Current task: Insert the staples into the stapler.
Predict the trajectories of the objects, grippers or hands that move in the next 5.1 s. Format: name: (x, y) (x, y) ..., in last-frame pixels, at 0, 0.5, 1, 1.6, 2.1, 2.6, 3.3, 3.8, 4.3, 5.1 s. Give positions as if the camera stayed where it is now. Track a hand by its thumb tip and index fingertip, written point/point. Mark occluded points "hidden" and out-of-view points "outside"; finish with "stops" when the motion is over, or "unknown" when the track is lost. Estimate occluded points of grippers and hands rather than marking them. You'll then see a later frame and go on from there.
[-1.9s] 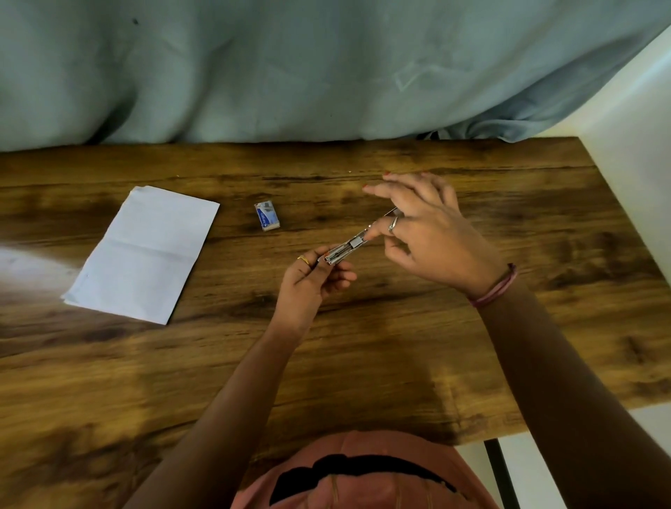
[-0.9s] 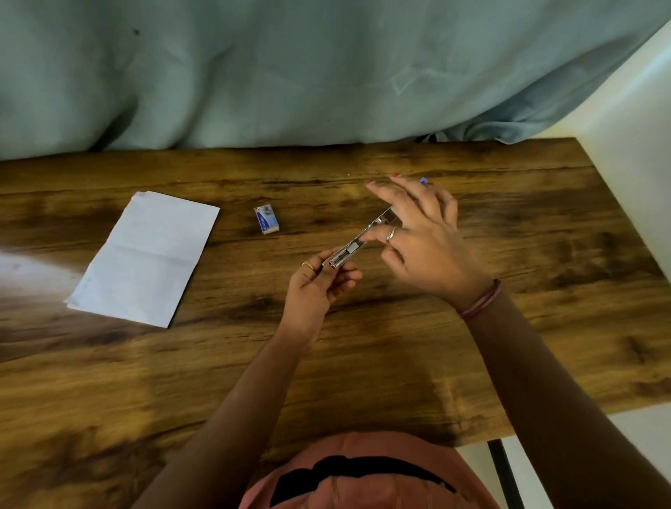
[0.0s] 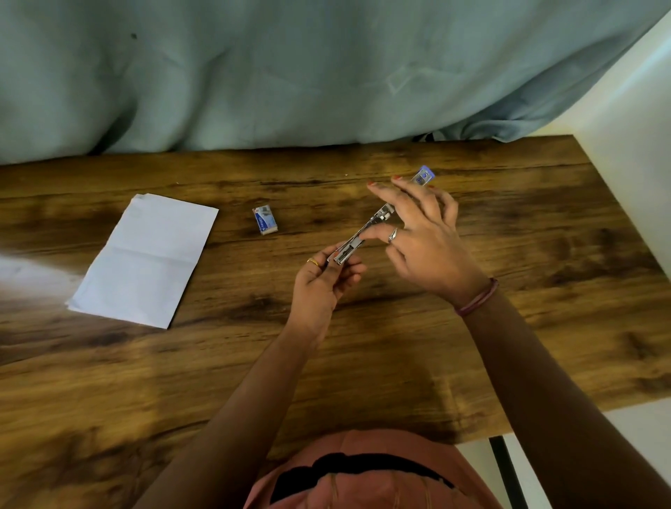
metal stapler with blue tips: (380, 216) (371, 214) (376, 208) (378, 164) (385, 158) (399, 170) (400, 180) (399, 183) (404, 185) (401, 201)
small strip of staples: (355, 242) (356, 234) (358, 235) hidden hidden hidden (386, 215) (385, 219) (389, 223) (388, 232)
left hand: (336, 261)/(350, 247) (336, 263)/(347, 245) (345, 259)/(354, 239) (360, 225)/(360, 200) (366, 221)/(366, 195) (377, 234)/(383, 210) (374, 240)/(380, 219) (371, 246)/(377, 224) (374, 248)/(380, 226) (371, 254)/(378, 239)
right hand: (391, 242)/(367, 237) (402, 216)/(393, 195) (380, 227)/(375, 201) (382, 202)/(378, 172) (390, 197)/(392, 174) (415, 165)/(408, 151) (412, 210)/(412, 199) (389, 237)/(391, 204) (391, 237)/(391, 210) (392, 236)/(394, 224)

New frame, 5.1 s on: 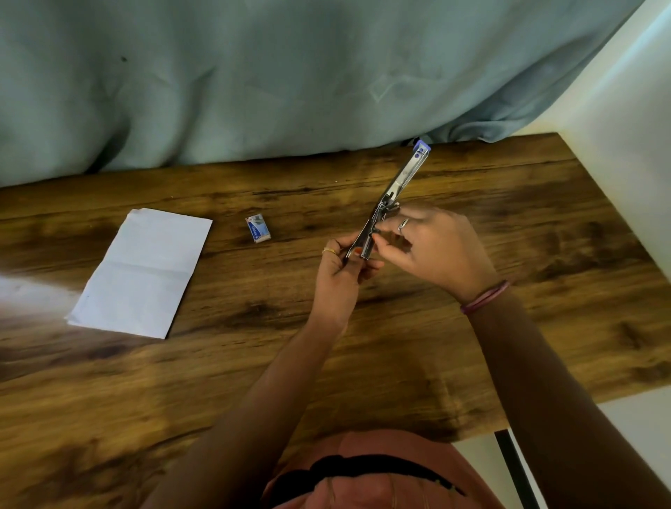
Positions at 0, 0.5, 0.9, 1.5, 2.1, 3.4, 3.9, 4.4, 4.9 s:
metal stapler with blue tips: (386, 203) (390, 217) (385, 222) (388, 225) (387, 227) (392, 226) (388, 223) (389, 224) (390, 228)
small strip of staples: (373, 233) (378, 247) stops
left hand: (359, 256)/(366, 240) (358, 265)/(368, 251) (353, 269)/(363, 254) (359, 276)/(366, 259) (363, 279)/(367, 261) (364, 278)/(369, 262) (362, 276)/(368, 259) (362, 277)/(369, 260) (362, 281)/(369, 265)
right hand: (378, 236)/(379, 225) (383, 252)/(375, 241) (389, 253)/(386, 245) (385, 241)/(381, 241) (388, 248)/(389, 239) (381, 248)/(382, 236) (383, 247)/(382, 234) (383, 247)/(383, 233) (382, 249)/(379, 237)

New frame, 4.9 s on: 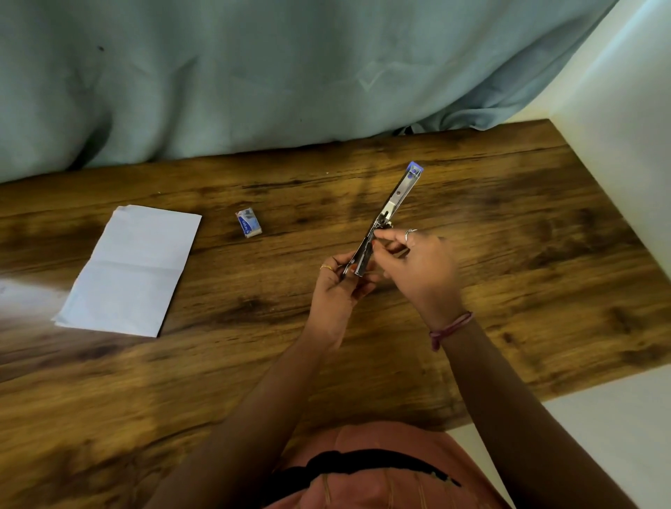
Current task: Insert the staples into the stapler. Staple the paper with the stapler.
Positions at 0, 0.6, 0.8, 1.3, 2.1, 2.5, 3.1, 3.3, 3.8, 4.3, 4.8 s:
metal stapler with blue tips: (383, 219) (382, 190) (386, 177) (385, 162) (392, 180) (394, 198) (367, 241) (371, 247) (370, 270) (362, 273) (371, 291)
small strip of staples: (373, 237) (374, 213) hidden hidden hidden hidden hidden hidden hidden hidden hidden
left hand: (355, 273)/(362, 257) (365, 255)/(368, 233) (374, 244)/(374, 216) (376, 230)/(376, 199) (366, 237)/(372, 218) (351, 237)/(364, 226) (353, 252)/(365, 245) (355, 254)/(365, 248) (365, 259)/(360, 250) (348, 259)/(343, 250) (357, 281)/(363, 274)
right hand: (374, 241)/(371, 228) (400, 198)/(402, 182) (408, 157)/(409, 139) (397, 147)/(390, 126) (421, 157)/(440, 145) (445, 163)/(439, 132) (370, 237)/(357, 221) (371, 248)/(361, 236) (366, 262)/(352, 242) (352, 266)/(338, 250) (368, 277)/(348, 273)

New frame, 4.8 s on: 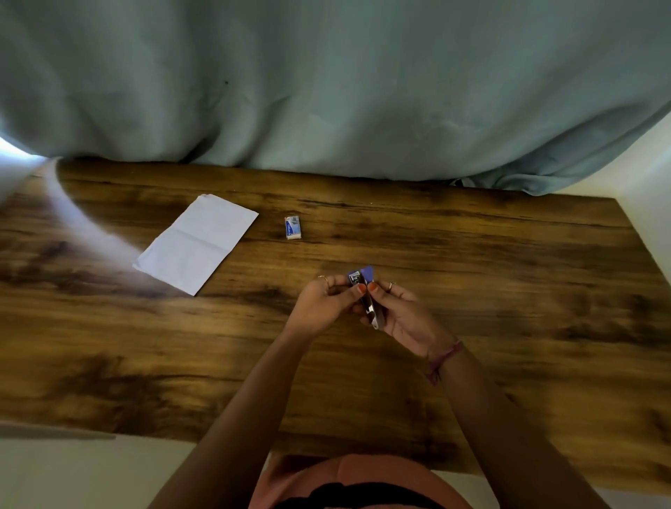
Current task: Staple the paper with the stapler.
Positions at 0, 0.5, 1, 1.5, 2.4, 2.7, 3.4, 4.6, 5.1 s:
metal stapler with blue tips: (369, 299) (337, 293) (304, 276) (296, 275) (304, 276) (304, 276) hidden (306, 274) (318, 281)
white paper sheets: (197, 242) (197, 242) (197, 242) (197, 242) (201, 246) (200, 244) (244, 253) (251, 218) (262, 210)
left hand: (361, 289)/(367, 285) (312, 299)/(308, 284) (253, 296)/(258, 287) (199, 255)/(205, 250) (180, 230)/(176, 227) (178, 233)/(185, 235) (207, 264)/(220, 261) (228, 213)/(232, 203) (241, 228)/(248, 191)
right hand: (371, 289)/(356, 282) (337, 282)/(330, 275) (301, 282)/(307, 256) (293, 282)/(296, 253) (223, 244)/(245, 237) (227, 248)/(236, 240) (275, 261)/(281, 256) (292, 280)/(299, 259) (320, 262)/(297, 270)

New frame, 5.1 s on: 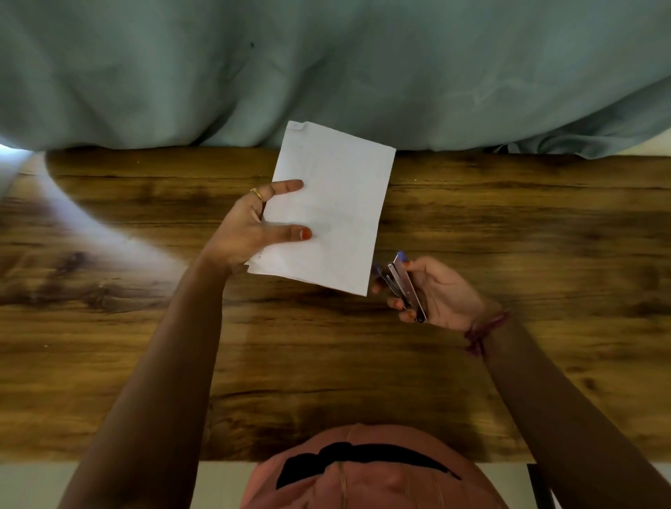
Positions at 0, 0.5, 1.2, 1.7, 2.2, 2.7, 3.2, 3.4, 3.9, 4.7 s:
metal stapler with blue tips: (405, 288) (402, 297) (388, 304) (384, 310) (392, 300) (387, 302) (388, 305) (390, 300) (390, 296) (397, 295)
white paper sheets: (325, 208) (334, 208) (336, 208) (334, 211) (338, 213) (339, 218) (340, 216) (339, 218) (339, 217) (332, 216)
left hand: (307, 233)/(302, 184) (317, 236)/(315, 182) (316, 236)/(316, 180) (315, 238)/(315, 181) (317, 238)/(318, 180) (316, 241)/(319, 185) (316, 242)/(318, 184) (316, 242)/(318, 184) (315, 240)/(319, 182) (311, 240)/(312, 183)
right hand: (402, 265)/(373, 274) (393, 269)/(371, 283) (369, 283)/(355, 291) (365, 290)/(355, 297) (377, 273)/(363, 283) (365, 280)/(360, 285) (367, 280)/(360, 288) (377, 271)/(366, 281) (377, 268)/(369, 275) (388, 272)/(373, 270)

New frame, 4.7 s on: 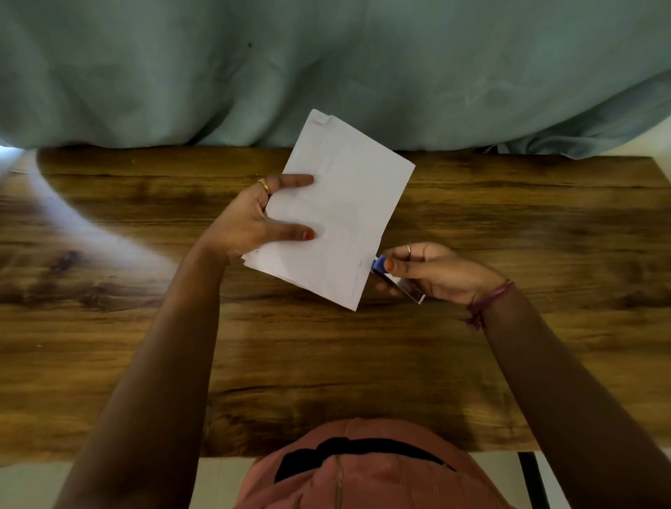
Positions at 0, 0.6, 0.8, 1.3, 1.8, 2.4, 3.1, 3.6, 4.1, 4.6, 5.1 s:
white paper sheets: (330, 210) (325, 214) (326, 223) (336, 230) (335, 259) (349, 210) (357, 212) (362, 193) (365, 202) (360, 210) (345, 201)
left hand: (310, 234)/(311, 179) (301, 222)/(305, 187) (297, 214)/(303, 192) (299, 227)/(307, 212) (290, 228)/(307, 227) (292, 217)/(329, 228) (344, 250)/(336, 233) (361, 261)/(352, 251) (357, 261)/(345, 243) (358, 246)/(330, 197) (342, 240)/(329, 205)
right hand: (386, 265)/(370, 264) (380, 281)/(387, 252) (388, 255)/(392, 228) (378, 239)/(373, 227) (393, 233)/(375, 239) (380, 229)/(395, 209) (375, 261)/(367, 253) (359, 247)/(356, 241) (393, 215)/(393, 208) (402, 210)/(402, 207) (384, 271)/(390, 241)

